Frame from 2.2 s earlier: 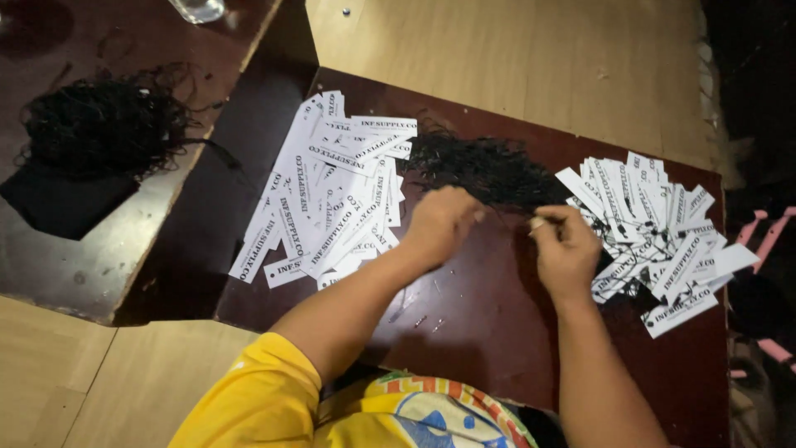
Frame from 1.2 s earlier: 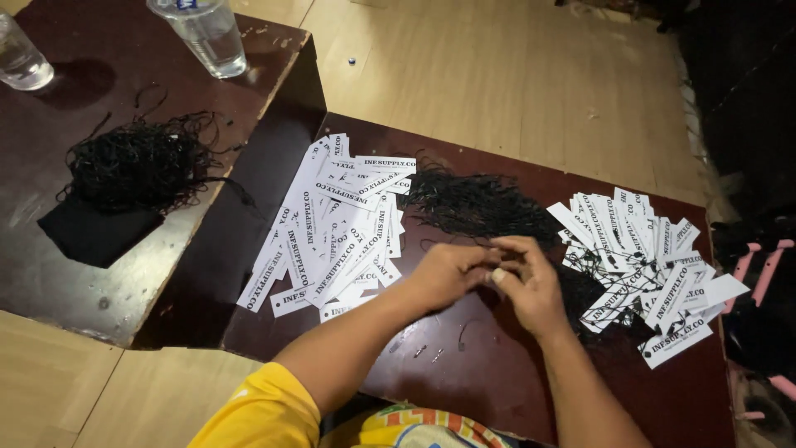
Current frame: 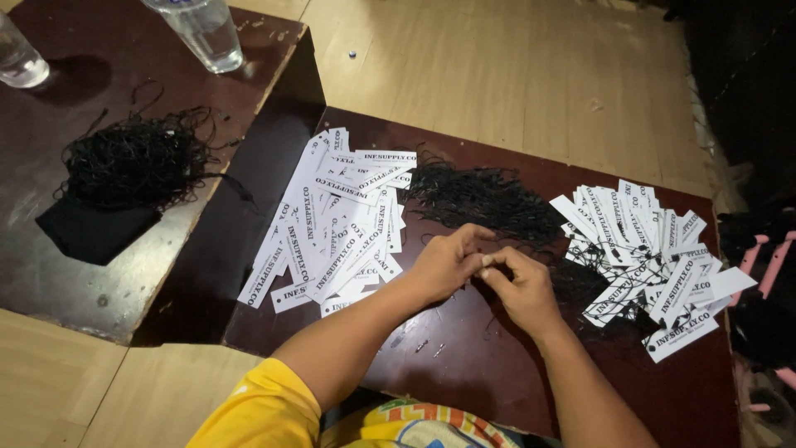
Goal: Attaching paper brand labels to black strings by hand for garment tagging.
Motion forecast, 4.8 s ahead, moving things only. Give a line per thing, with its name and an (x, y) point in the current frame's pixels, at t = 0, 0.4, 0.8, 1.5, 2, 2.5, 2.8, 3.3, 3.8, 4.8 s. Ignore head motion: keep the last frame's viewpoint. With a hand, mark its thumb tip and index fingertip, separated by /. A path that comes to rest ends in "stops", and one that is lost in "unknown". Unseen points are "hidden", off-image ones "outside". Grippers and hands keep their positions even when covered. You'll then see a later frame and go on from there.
white paper brand label: (386, 158) (386, 158) (386, 158) (386, 158) (386, 158) (375, 200) (379, 204) (424, 199) (465, 244) (478, 275)
thin black tag string: (484, 268) (483, 264) (479, 269) (477, 270) (466, 281) (464, 279) (466, 275) (470, 273) (490, 256) (495, 254)
left hand: (485, 257)/(489, 238) (476, 243)/(478, 228) (387, 182)/(371, 166) (362, 199)/(350, 184) (364, 213)/(349, 200) (356, 209)/(363, 203) (377, 226)/(368, 215) (404, 173)/(422, 180) (461, 227)/(474, 209) (480, 256)/(492, 245)
right hand: (484, 270)/(483, 263) (487, 263)/(484, 264) (486, 259)/(483, 264) (485, 261)/(482, 268) (472, 271)/(469, 277) (471, 270)/(470, 279) (473, 268)/(471, 275) (476, 265)/(474, 271) (496, 247)/(491, 251) (498, 249)/(497, 253)

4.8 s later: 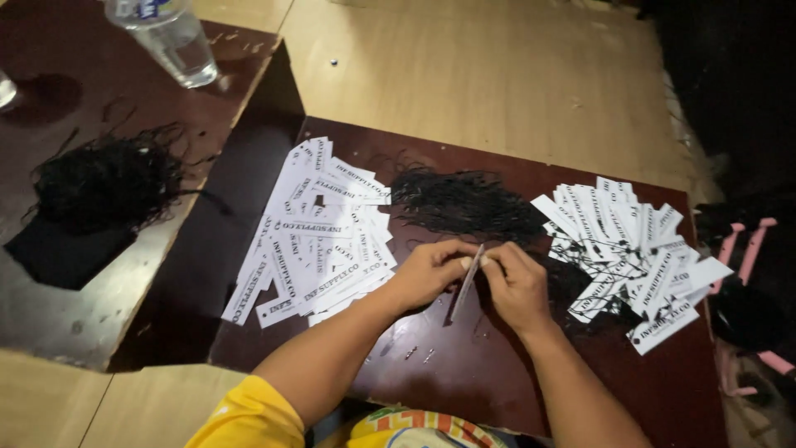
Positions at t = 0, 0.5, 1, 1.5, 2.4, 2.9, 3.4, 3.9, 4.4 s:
white paper brand label: (466, 283) (450, 292) (451, 281) (465, 234) (537, 202) (550, 201) (705, 257) (647, 248) (647, 248)
thin black tag string: (481, 261) (475, 272) (470, 268) (474, 270) (537, 247) (540, 254) (687, 311) hidden hidden
left hand: (467, 263)/(479, 252) (468, 264)/(470, 264) (465, 261)/(467, 267) (442, 234)/(448, 240) (467, 264)/(467, 256) (491, 317)/(504, 303) (463, 253)/(472, 246) (438, 226)/(445, 218) (443, 231)/(447, 221)
right hand: (484, 256)/(483, 260) (478, 269)/(480, 276) (472, 271)/(474, 256) (486, 259)/(488, 256) (546, 236)/(553, 236) (553, 238)/(564, 220) (708, 292)/(728, 283) (583, 256)/(585, 242) (512, 246)/(518, 243)

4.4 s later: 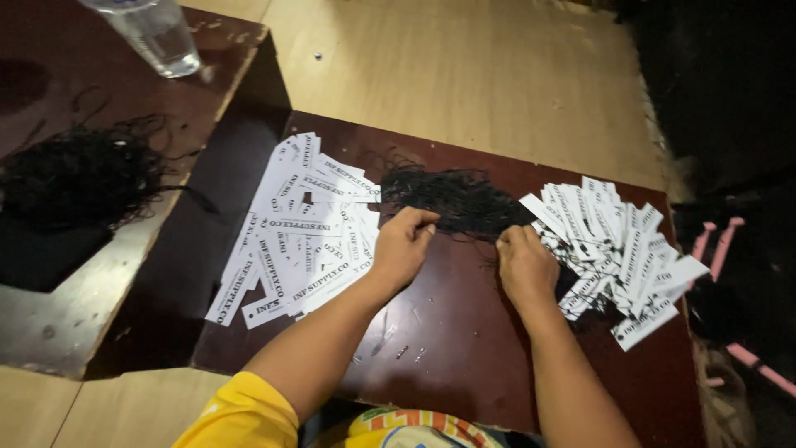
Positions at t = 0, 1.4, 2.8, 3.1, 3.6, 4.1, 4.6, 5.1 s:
thin black tag string: hidden (477, 241) (472, 259) (480, 244) (464, 252) (453, 266) (454, 267) (426, 279)
left hand: (432, 228)/(437, 219) (447, 250)/(455, 239) (469, 271)/(461, 218) (445, 240)/(446, 239) (442, 234)/(439, 236) (456, 258)/(452, 267) (456, 259)/(448, 266) (339, 209)/(335, 194)
right hand: (499, 244)/(506, 241) (504, 249)/(500, 240) (477, 258)/(476, 241) (531, 236)/(540, 217) (486, 260)/(486, 260) (458, 264)/(460, 258) (457, 265)/(455, 267) (463, 257)/(460, 263)

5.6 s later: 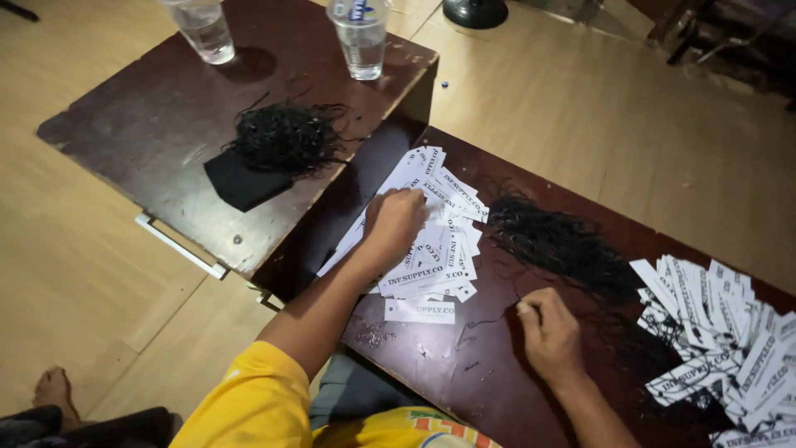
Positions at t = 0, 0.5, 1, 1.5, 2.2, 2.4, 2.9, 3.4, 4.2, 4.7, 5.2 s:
white paper brand label: hidden (457, 243) (457, 279) (452, 289) (453, 293) (458, 291) (474, 253) (502, 222) (534, 218) (620, 259) (754, 342)
thin black tag string: (495, 316) (472, 263) (479, 272) (475, 278) (475, 284) (474, 282) (481, 275) (508, 265) (531, 266) (607, 311) (725, 388)
left hand: (422, 210)/(420, 213) (450, 251)/(467, 229) (468, 266)/(482, 257) (474, 265)/(476, 266) (476, 266)/(476, 264) (471, 262)/(470, 264) (448, 232)/(454, 238) (448, 224)/(449, 223) (467, 234)/(457, 237) (520, 281)/(510, 281) (554, 306)/(559, 293)
right hand: (527, 305)/(524, 309) (479, 250)/(478, 256) (487, 263)/(486, 271) (480, 271)/(480, 278) (478, 269)/(481, 278) (480, 269)/(479, 263) (489, 262)/(490, 269) (514, 252)/(513, 252) (540, 249)/(539, 252) (619, 295)/(623, 294) (746, 383)/(767, 379)

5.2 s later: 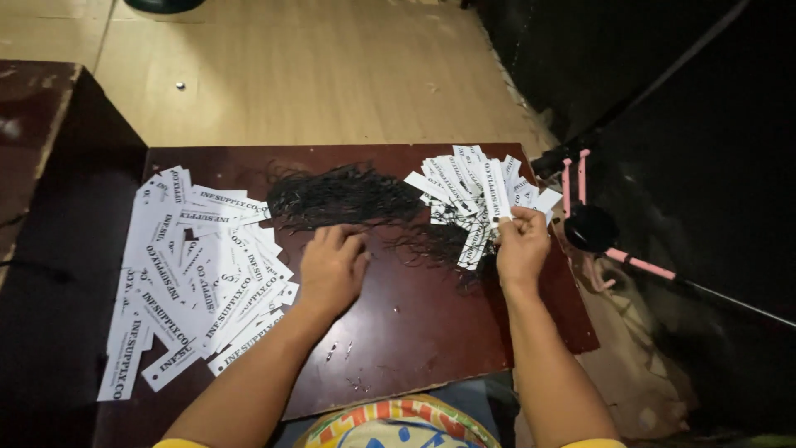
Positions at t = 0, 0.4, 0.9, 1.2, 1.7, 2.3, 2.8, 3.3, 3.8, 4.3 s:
white paper brand label: (496, 193) (513, 203) (502, 196) stops
thin black tag string: (499, 234) (518, 241) hidden hidden hidden hidden hidden hidden hidden hidden
thin black tag string: hidden hidden hidden hidden (372, 254) (375, 232) (374, 222) (372, 225) (376, 235) (373, 225)
left hand: (367, 255)/(364, 242) (363, 258)/(358, 233) (359, 250)/(357, 230) (359, 250)/(359, 235) (370, 259)/(365, 240) (352, 238)/(344, 239) (312, 223)/(310, 225) (316, 222)/(311, 224) (361, 237)/(359, 237) (316, 222)/(318, 223)
right hand: (506, 223)/(514, 212) (525, 228)/(530, 223) (469, 224)/(468, 215) (396, 244)/(390, 231) (376, 256)/(379, 251) (405, 227)/(404, 228) (438, 214)/(435, 210) (424, 218)/(421, 214) (395, 229)/(398, 227) (427, 215)/(428, 211)

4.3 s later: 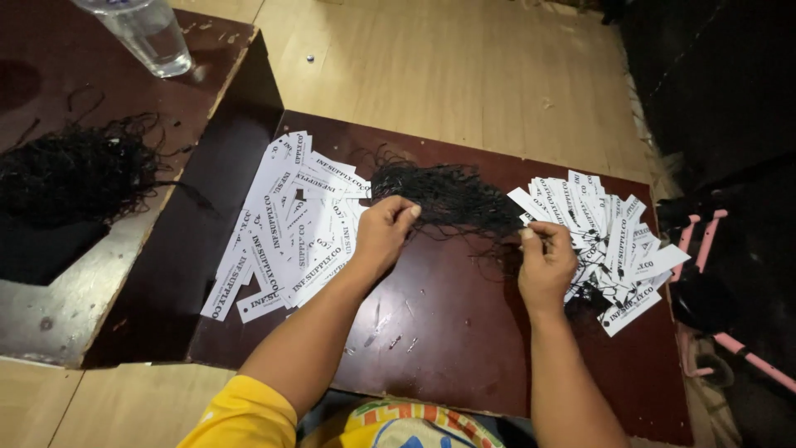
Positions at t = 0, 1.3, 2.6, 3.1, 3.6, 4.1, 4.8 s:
thin black tag string: (470, 227) (468, 228) (449, 244) (445, 241) (423, 231) (392, 238) (386, 249)
left hand: (415, 209)/(416, 211) (420, 214)/(421, 216) (445, 239)/(452, 218) (439, 239)/(448, 220) (334, 207)/(330, 196) (294, 216)/(269, 211) (277, 182)/(259, 169)
right hand: (529, 232)/(531, 228) (519, 235)/(522, 230) (446, 253)/(447, 245) (445, 245)/(446, 246) (429, 225)/(424, 220) (399, 236)/(393, 230) (391, 244)/(386, 240)

